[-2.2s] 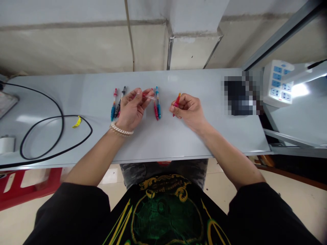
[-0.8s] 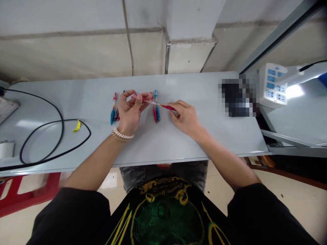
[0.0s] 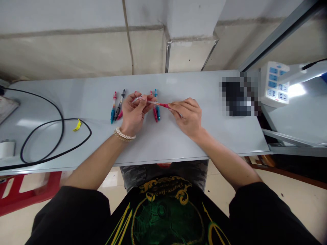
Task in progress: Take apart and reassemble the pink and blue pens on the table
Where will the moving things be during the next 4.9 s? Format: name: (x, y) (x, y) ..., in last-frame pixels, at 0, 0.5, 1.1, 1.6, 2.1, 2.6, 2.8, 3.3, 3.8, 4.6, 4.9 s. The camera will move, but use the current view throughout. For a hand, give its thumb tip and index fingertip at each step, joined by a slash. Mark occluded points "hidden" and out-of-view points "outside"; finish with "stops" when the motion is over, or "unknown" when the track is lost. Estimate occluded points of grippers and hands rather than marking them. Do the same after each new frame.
right hand: (170, 106)/(165, 107) (170, 107)/(165, 111) (167, 110)/(162, 109) (164, 111)/(165, 102) (167, 109)/(166, 111) (166, 112)/(165, 112) (165, 111)/(166, 116) (164, 112)/(164, 111) (166, 115)/(162, 112) (164, 116)/(162, 115) (163, 116)/(163, 116)

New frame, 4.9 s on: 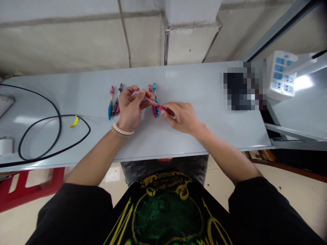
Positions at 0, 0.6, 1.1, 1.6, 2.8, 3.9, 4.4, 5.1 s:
pink pen: (152, 102) (153, 103) (153, 104) (154, 106) (155, 108) stops
left hand: (147, 88)/(138, 90) (147, 88)/(139, 91) (148, 91)/(141, 91) (153, 93)/(145, 93) (155, 95)/(148, 96) stops
right hand: (162, 111)/(162, 111) (161, 111)/(161, 112) (161, 113)/(162, 114) (160, 114)/(162, 115) (158, 116)/(161, 117) stops

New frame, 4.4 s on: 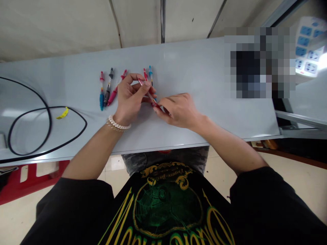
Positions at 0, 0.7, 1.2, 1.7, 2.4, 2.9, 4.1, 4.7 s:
pink pen: (151, 97) (151, 97) (151, 97) (151, 97) (151, 97) (147, 96) (143, 92) (140, 86)
left hand: (153, 80)/(144, 82) (152, 81)/(144, 82) (153, 81)/(143, 81) (153, 81)/(145, 82) (153, 81)/(144, 81) (144, 72)/(142, 74) (135, 70)/(133, 73) (129, 66)/(124, 67)
right hand: (154, 107)/(159, 107) (154, 107)/(159, 107) (155, 107)/(159, 107) (154, 107)/(159, 108) (154, 107)/(158, 108) (140, 103)/(155, 108) (145, 97)/(148, 109) (145, 98)/(148, 100)

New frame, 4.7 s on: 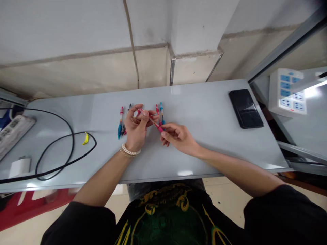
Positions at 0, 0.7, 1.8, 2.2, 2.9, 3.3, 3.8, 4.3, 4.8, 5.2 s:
pink pen: (155, 122) (154, 122) (156, 125) (156, 124) (137, 125) (132, 127) (133, 121) (140, 120) (133, 136) (133, 136)
pink pen: (158, 112) (158, 112) (158, 112) (158, 112) (158, 112) (158, 112) (160, 120) (162, 119) (161, 111) (159, 114)
left hand: (148, 110)/(142, 107) (147, 110)/(141, 107) (149, 111)/(146, 108) (149, 110)/(145, 108) (122, 99)/(130, 113) (117, 96)/(127, 111) (140, 121)/(133, 108) (144, 121)/(143, 118) (164, 104)/(157, 104) (157, 107)/(153, 109)
right hand: (159, 134)/(160, 132) (160, 132)/(160, 128) (159, 134)/(163, 141) (159, 135)/(162, 139) (174, 119)/(175, 124) (171, 120)/(171, 124) (160, 132)/(157, 132) (166, 124)/(166, 125) (169, 115)/(167, 122) (167, 118)/(163, 115)

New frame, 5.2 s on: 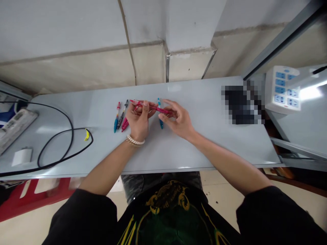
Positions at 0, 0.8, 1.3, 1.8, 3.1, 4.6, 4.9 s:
pink pen: (152, 108) (151, 107) (150, 105) (153, 105) (163, 121) (153, 109) (155, 110)
left hand: (149, 100)/(147, 103) (148, 98)/(145, 102) (135, 93)/(134, 100) (140, 95)/(140, 100) (148, 100)/(148, 100) (142, 97)/(141, 99) (149, 99)/(145, 101)
right hand: (160, 112)/(157, 110) (159, 113)/(161, 110) (161, 109)/(162, 113) (162, 112)/(165, 114) (157, 126)/(163, 119) (161, 122)/(161, 121) (163, 118)/(159, 117)

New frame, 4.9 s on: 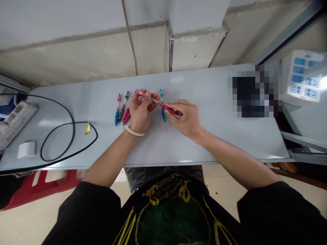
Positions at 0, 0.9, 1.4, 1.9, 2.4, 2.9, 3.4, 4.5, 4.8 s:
pink pen: (157, 102) (156, 99) (157, 100) (158, 100) (156, 100) (146, 110) (143, 109) (147, 109) (150, 99)
left hand: (151, 90)/(147, 93) (151, 90)/(147, 91) (149, 90)/(148, 91) (152, 89)/(150, 94) (151, 89)/(151, 93) (130, 86)/(140, 98) (125, 86)/(140, 97) (150, 94)/(146, 94) (155, 105)/(155, 98)
right hand: (166, 110)/(162, 110) (163, 105)/(165, 103) (163, 105)/(165, 105) (166, 104)/(166, 110) (163, 101)/(167, 119) (160, 108)/(164, 114) (161, 108)/(167, 116) (163, 115)/(161, 113) (167, 115)/(165, 113)

